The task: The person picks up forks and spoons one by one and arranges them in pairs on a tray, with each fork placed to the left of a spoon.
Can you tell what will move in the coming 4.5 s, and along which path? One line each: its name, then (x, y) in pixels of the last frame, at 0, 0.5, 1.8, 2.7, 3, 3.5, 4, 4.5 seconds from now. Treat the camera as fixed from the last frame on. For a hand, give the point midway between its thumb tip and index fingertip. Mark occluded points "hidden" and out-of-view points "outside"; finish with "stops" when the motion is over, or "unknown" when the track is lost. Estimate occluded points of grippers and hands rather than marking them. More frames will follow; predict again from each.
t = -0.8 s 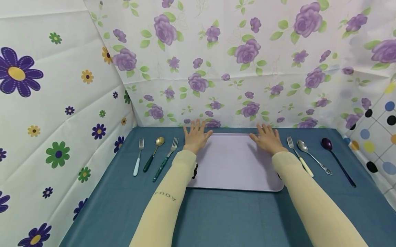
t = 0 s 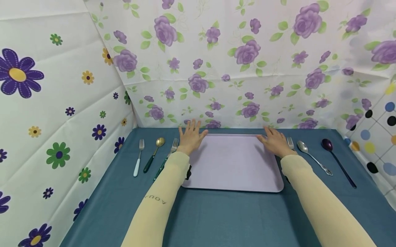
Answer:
right hand: (257, 130) (259, 133) (265, 142) (268, 144) (268, 144) (268, 145) (267, 147) (268, 150)

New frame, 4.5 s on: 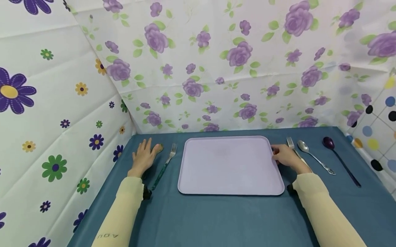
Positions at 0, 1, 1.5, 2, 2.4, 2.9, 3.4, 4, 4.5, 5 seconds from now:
fork with pale blue handle: (138, 165) (138, 165) (138, 165) (138, 165) (138, 164) (138, 165) (138, 165) (139, 162) (144, 160) (148, 157)
left hand: (154, 141) (144, 152) (141, 155) (139, 157) (138, 158) (139, 159) (138, 158) (141, 155) (145, 153) (150, 150)

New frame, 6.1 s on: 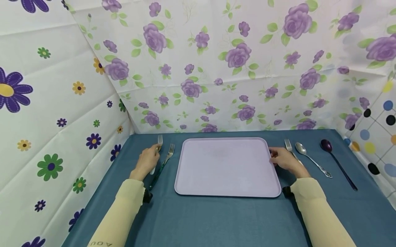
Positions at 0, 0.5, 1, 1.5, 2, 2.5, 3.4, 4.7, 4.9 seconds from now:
fork with pale blue handle: (157, 154) (160, 154) (164, 154) (168, 154) (171, 154) (175, 155) (182, 159) (192, 165) (191, 165)
left hand: (158, 147) (162, 147) (166, 147) (170, 147) (172, 147) (176, 148) (183, 152) (192, 157) (192, 158)

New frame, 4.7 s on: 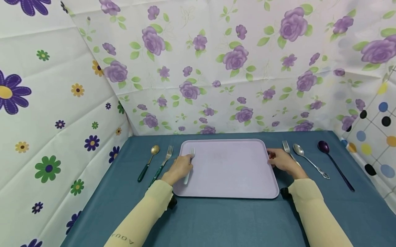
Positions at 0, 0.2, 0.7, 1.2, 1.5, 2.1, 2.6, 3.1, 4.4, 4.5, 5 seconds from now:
left hand: (191, 158) (190, 159) (190, 161) (191, 161) (190, 160) (186, 155) (182, 153) (175, 150) (163, 150) (163, 150) (158, 151)

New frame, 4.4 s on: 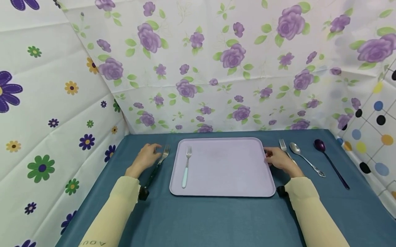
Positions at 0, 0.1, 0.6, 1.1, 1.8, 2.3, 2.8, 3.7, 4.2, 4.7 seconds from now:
gold spoon with dark green handle: (145, 163) (145, 163) (145, 163) (145, 163) (145, 163) (144, 163) (145, 162) (151, 157) (155, 157) (159, 156)
left hand: (160, 149) (159, 149) (155, 150) (150, 153) (147, 158) (147, 159) (147, 159) (154, 153) (158, 153) (162, 152)

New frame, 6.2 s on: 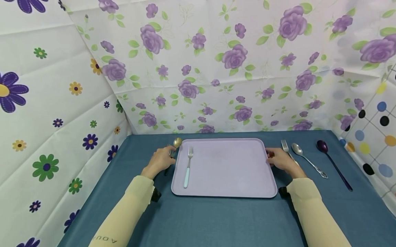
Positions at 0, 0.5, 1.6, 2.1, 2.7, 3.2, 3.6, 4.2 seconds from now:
gold spoon with dark green handle: (171, 157) (174, 158) (180, 160) (187, 160) (190, 162) (193, 164) (195, 165) (197, 166)
left hand: (174, 154) (176, 154) (181, 156) (188, 157) (191, 159) (194, 161) (196, 161) (197, 164)

